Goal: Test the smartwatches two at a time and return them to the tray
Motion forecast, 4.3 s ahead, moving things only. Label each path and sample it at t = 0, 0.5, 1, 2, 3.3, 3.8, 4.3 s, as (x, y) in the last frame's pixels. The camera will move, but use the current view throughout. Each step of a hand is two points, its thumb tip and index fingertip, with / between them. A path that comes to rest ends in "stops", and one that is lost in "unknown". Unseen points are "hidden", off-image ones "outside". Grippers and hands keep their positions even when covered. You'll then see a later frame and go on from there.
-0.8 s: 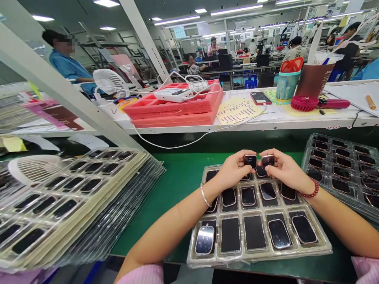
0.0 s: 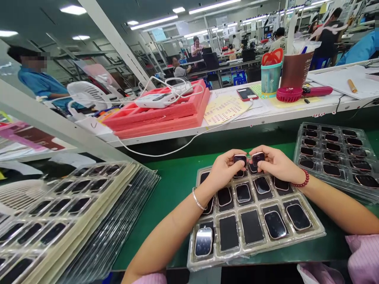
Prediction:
square smartwatch with black screen: (240, 160) (241, 159) (238, 156) (239, 150) (238, 153) (190, 214) hidden
square smartwatch with black screen: (258, 159) (260, 158) (260, 157) (281, 181) (256, 150) hidden hidden
left hand: (247, 162)/(246, 156) (244, 163)/(247, 152) (241, 169)/(242, 148) (243, 163)/(243, 143) (240, 156)/(243, 149) (187, 220)/(222, 163) unknown
right hand: (257, 164)/(251, 157) (256, 165)/(252, 158) (256, 165)/(253, 155) (293, 175)/(266, 167) (253, 153)/(246, 146) unknown

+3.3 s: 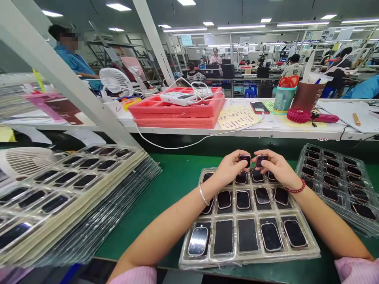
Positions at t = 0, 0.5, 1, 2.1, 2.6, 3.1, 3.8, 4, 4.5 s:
square smartwatch with black screen: (245, 161) (207, 203) hidden (242, 163) (246, 164) (248, 169) (245, 163) (242, 164) (243, 165)
square smartwatch with black screen: (262, 161) hidden hidden (261, 165) (257, 164) (255, 170) (257, 162) (257, 164) (258, 167)
left hand: (247, 164)/(250, 158) (212, 205)/(236, 165) unknown

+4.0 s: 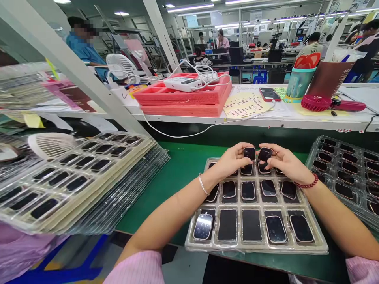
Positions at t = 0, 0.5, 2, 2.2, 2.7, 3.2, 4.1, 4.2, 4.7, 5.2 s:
square smartwatch with black screen: (249, 154) (251, 155) (225, 228) stops
square smartwatch with black screen: (265, 155) (266, 158) (251, 229) stops
square smartwatch with black screen: (276, 229) (276, 229) (296, 223) (256, 143) (250, 148) (254, 146) (251, 146) (251, 147) (251, 148) (251, 150)
square smartwatch with black screen: (301, 228) (301, 228) (262, 154) (267, 154) (269, 150) (267, 147) (268, 149) (269, 150) stops
left hand: (253, 160)/(254, 149) (253, 157)/(256, 152) (291, 224)/(303, 218) (259, 141)/(263, 139) (254, 154)/(258, 144) (255, 145)/(255, 134) (251, 151)/(257, 140) (253, 146)/(257, 141) (256, 153)/(259, 144) (254, 153)/(259, 147)
right hand: (266, 160)/(259, 147) (264, 161)/(259, 152) (260, 155)/(257, 151) (265, 146)/(260, 150) (265, 150)/(263, 147) (269, 148)/(263, 136) (265, 152)/(261, 142) (266, 149)/(262, 144) (265, 152)/(261, 145) (264, 153)/(261, 148)

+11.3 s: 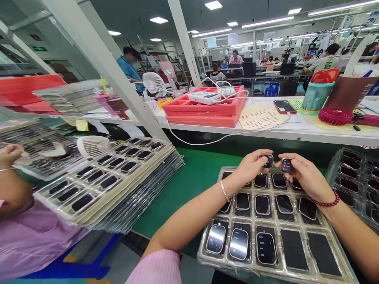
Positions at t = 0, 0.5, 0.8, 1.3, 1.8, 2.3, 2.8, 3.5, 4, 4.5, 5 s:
left hand: (268, 162)/(274, 155) (270, 166)/(274, 155) (270, 162)/(274, 160) (271, 163)/(274, 161) (269, 170)/(274, 158) (271, 169)/(274, 159) (267, 171)/(272, 156) (268, 172)/(274, 159) (269, 167)/(273, 152) stops
right hand: (286, 162)/(279, 157) (284, 168)/(278, 155) (283, 164)/(277, 160) (284, 165)/(277, 161) (283, 169)/(278, 154) stops

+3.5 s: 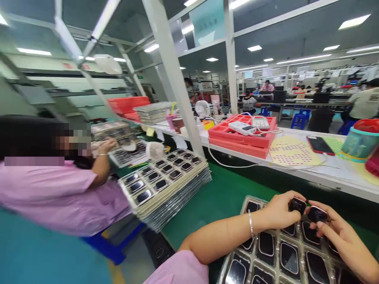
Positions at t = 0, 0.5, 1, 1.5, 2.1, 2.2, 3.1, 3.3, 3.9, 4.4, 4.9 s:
square smartwatch with black screen: (317, 215) (317, 211) (319, 211) (318, 212) (319, 214) (319, 213) (323, 215) (323, 217) (327, 223) (328, 223) (325, 219)
left hand: (298, 217)/(305, 203) (300, 212)/(305, 195) (303, 213)/(307, 198) (303, 214)/(308, 199) (303, 214)/(307, 201) (300, 215)/(308, 199) (306, 216)/(310, 201) (306, 217)/(309, 202) (309, 207)/(308, 210) (301, 208)/(307, 201) (301, 217)/(309, 202)
right hand: (314, 220)/(309, 204) (316, 222)/(310, 200) (317, 224)/(309, 200) (315, 222)/(310, 202) (317, 221)/(309, 202) (317, 224)/(309, 202) (317, 220)/(312, 204) (317, 220)/(312, 204) (322, 216)/(313, 213) (318, 219)/(313, 213) (318, 219)/(314, 207)

